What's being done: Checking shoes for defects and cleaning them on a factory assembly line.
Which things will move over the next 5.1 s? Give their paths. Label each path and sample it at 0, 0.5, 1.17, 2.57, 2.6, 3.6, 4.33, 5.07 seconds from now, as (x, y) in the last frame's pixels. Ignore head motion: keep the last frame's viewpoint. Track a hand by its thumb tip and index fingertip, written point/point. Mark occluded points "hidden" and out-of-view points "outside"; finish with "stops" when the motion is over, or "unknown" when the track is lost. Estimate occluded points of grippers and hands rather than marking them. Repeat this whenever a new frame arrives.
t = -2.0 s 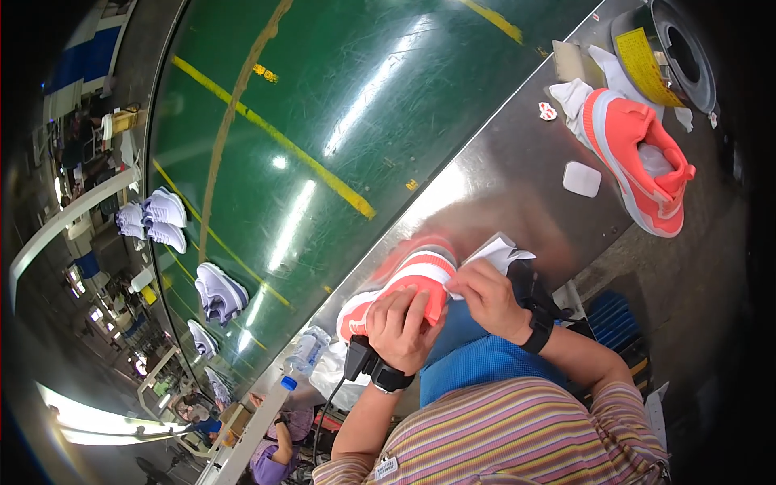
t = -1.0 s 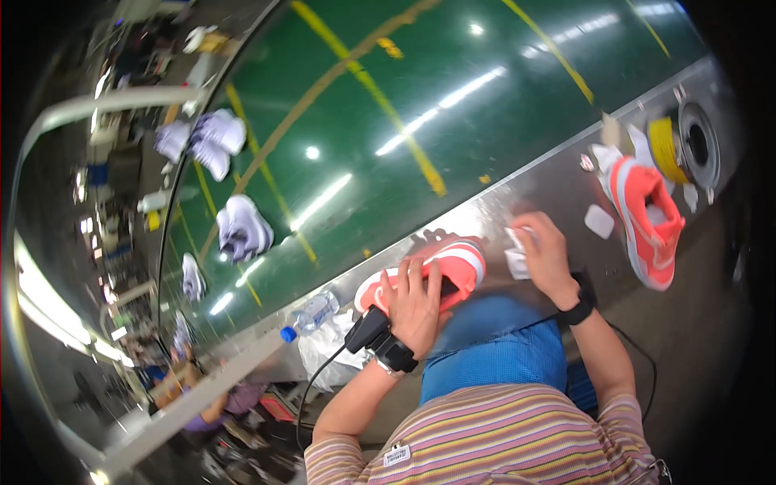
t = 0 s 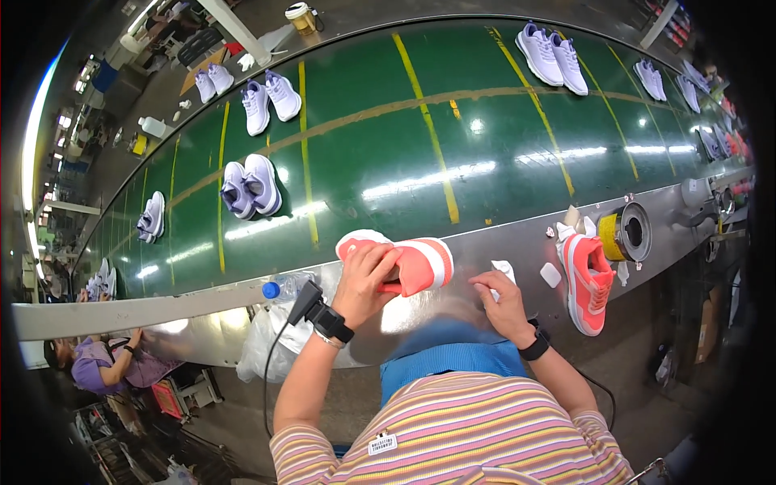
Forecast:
coral sneaker with white sole: (400, 263) (387, 267) (386, 281) (388, 295) stops
white wiping cloth: (502, 274) (497, 281) (497, 281) (451, 287) (448, 288) stops
left hand: (392, 290)/(399, 250) (384, 295)/(407, 262) (404, 307)/(422, 281) (426, 312)/(424, 285) (425, 312)/(424, 286) (425, 315)/(423, 291) (423, 321)/(426, 294) (422, 322)/(425, 295)
right hand: (480, 286)/(475, 282) (477, 302)/(472, 297) (446, 293)/(446, 274) (444, 289)/(441, 285) (440, 291)/(437, 288) (436, 294)/(436, 290) (428, 289)/(430, 288) (437, 297)/(438, 293)

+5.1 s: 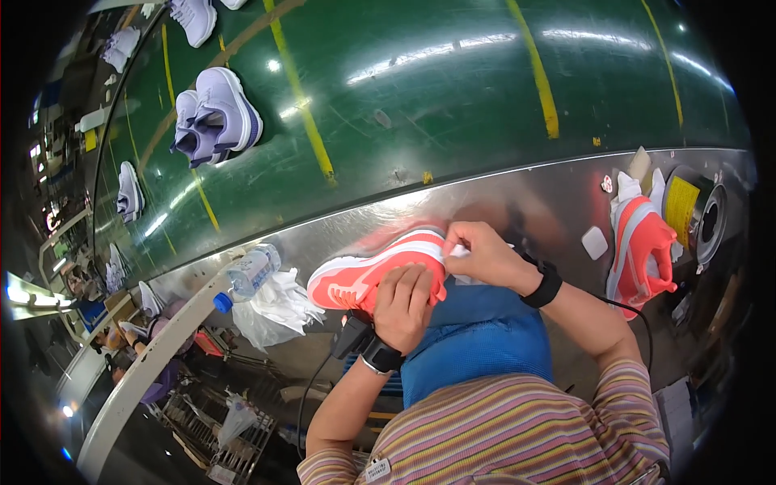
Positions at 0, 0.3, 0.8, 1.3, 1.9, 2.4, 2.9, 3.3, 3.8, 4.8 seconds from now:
coral sneaker with white sole: (376, 269) (378, 270) (376, 269) (378, 269) (389, 277) (370, 293) (347, 261) (353, 247) (453, 195) (679, 54)
coral sneaker with white sole: (641, 255) (641, 255) (641, 255) (641, 255) (632, 245) (637, 275) (427, 251) (407, 244) (574, 155) hidden
white wiping cloth: (458, 255) (461, 274) (438, 244) (475, 265) (499, 269) stops
lavender sneaker: (189, 126) (189, 126) (189, 126) (189, 126) (189, 126) (189, 126) (189, 126) (189, 126) (189, 126) (246, 109)
lavender sneaker: (228, 113) (228, 113) (228, 113) (228, 113) (228, 113) (228, 113) (228, 113) (228, 113) (228, 113) (280, 80)
left hand: (428, 295)/(430, 270) (429, 290)/(428, 268) (427, 293)/(429, 270) (428, 293)/(422, 264) (384, 309)/(371, 275) (365, 320)/(375, 305) (358, 318)/(380, 308) (365, 303)/(350, 271) (358, 289)/(359, 263) (291, 149)/(271, 106)
right hand: (449, 258)/(450, 254) (445, 261)/(444, 255) (438, 244)/(433, 239) (472, 238)/(470, 231) (632, 255)/(656, 236) (644, 286)/(666, 275) (433, 327)/(431, 320) (410, 334)/(373, 320) (500, 289)/(519, 210) unknown

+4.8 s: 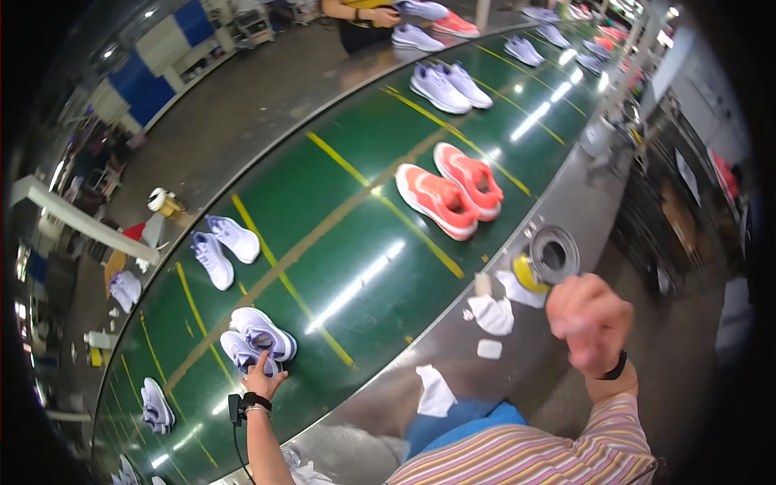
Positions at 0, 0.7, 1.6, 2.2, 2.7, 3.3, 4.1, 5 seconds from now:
white wiping cloth: (434, 392) (432, 389) (465, 333) (465, 333) (465, 333) (465, 326) (571, 298) (558, 252)
lavender sneaker: (246, 355) (326, 428) (368, 435) (376, 430) (352, 431) (344, 447) stops
lavender sneaker: (266, 333) (361, 424) (396, 423) (408, 421) (407, 422) (399, 440) (417, 427) (413, 424)
left hand: (287, 378)/(266, 351) (384, 455)/(366, 446) (377, 458)/(375, 445) (387, 458)/(379, 442) (359, 455)/(348, 441) (388, 436)/(389, 424) (403, 424)/(399, 418) (403, 426)/(397, 416)
right hand: (570, 371)/(571, 325) (437, 392)/(435, 373) (422, 421)/(409, 401) (434, 412)/(422, 398) (433, 413)/(423, 408) (466, 334)/(465, 320) (570, 259)/(569, 260) (556, 245)/(554, 242)

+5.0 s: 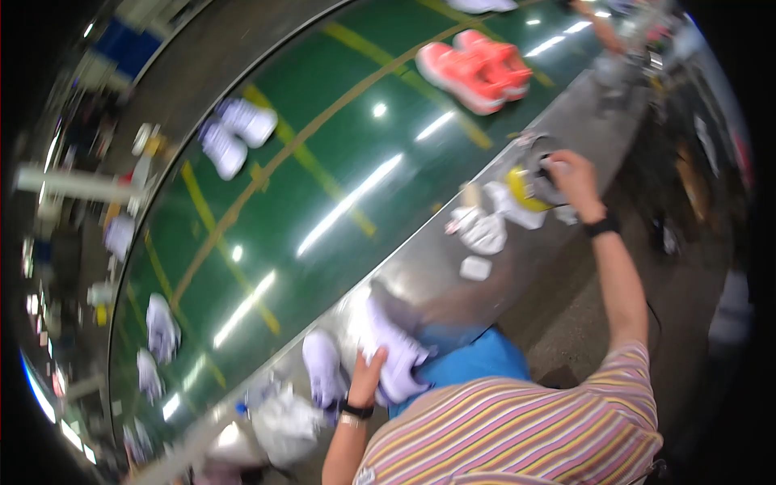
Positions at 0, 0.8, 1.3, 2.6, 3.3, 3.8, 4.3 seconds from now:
white wiping cloth: (554, 170) (384, 306) (382, 311) (401, 374) (403, 378) (405, 369) (411, 378)
lavender sneaker: (390, 347) (411, 351) (412, 352) (396, 419) (394, 422) (395, 421) (399, 418)
left hand: (384, 349)/(379, 339) (403, 350)/(394, 336) (404, 350)/(398, 336) (385, 411)/(403, 400) (392, 413)/(408, 402) (394, 412)/(408, 403) (400, 410)/(413, 397)
right hand: (553, 164)/(551, 161) (381, 311)/(383, 310) (381, 326)/(382, 322) (410, 375)/(406, 373) (409, 387)/(410, 380) (418, 383)/(419, 376) (420, 385)/(419, 378)

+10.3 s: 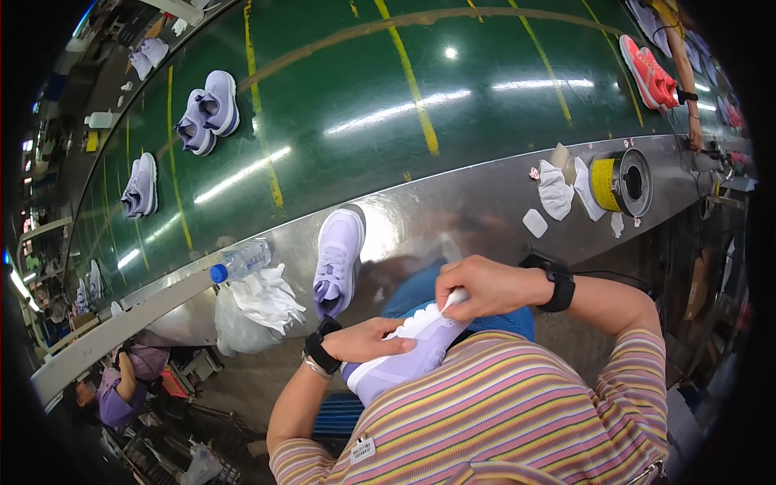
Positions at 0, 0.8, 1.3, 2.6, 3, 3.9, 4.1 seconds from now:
white wiping cloth: (455, 297) (473, 259) (441, 248) (464, 258) (383, 215) (389, 221) (381, 222)
lavender sneaker: (338, 261) (338, 261) (338, 261) (335, 252) (348, 244) (345, 256) (346, 256)
lavender sneaker: (406, 352) (387, 322) (396, 271) (407, 261) stops
left hand: (412, 348)/(420, 337) (385, 331)/(387, 290) (404, 295)/(372, 251) (352, 277)/(322, 256) (356, 265)/(332, 235) stops
right hand: (452, 315)/(450, 307) (469, 249)/(470, 243) (428, 235)/(429, 227) (462, 229)/(462, 223) (354, 210)/(358, 204) (351, 222)/(354, 219) (346, 220)/(346, 215)

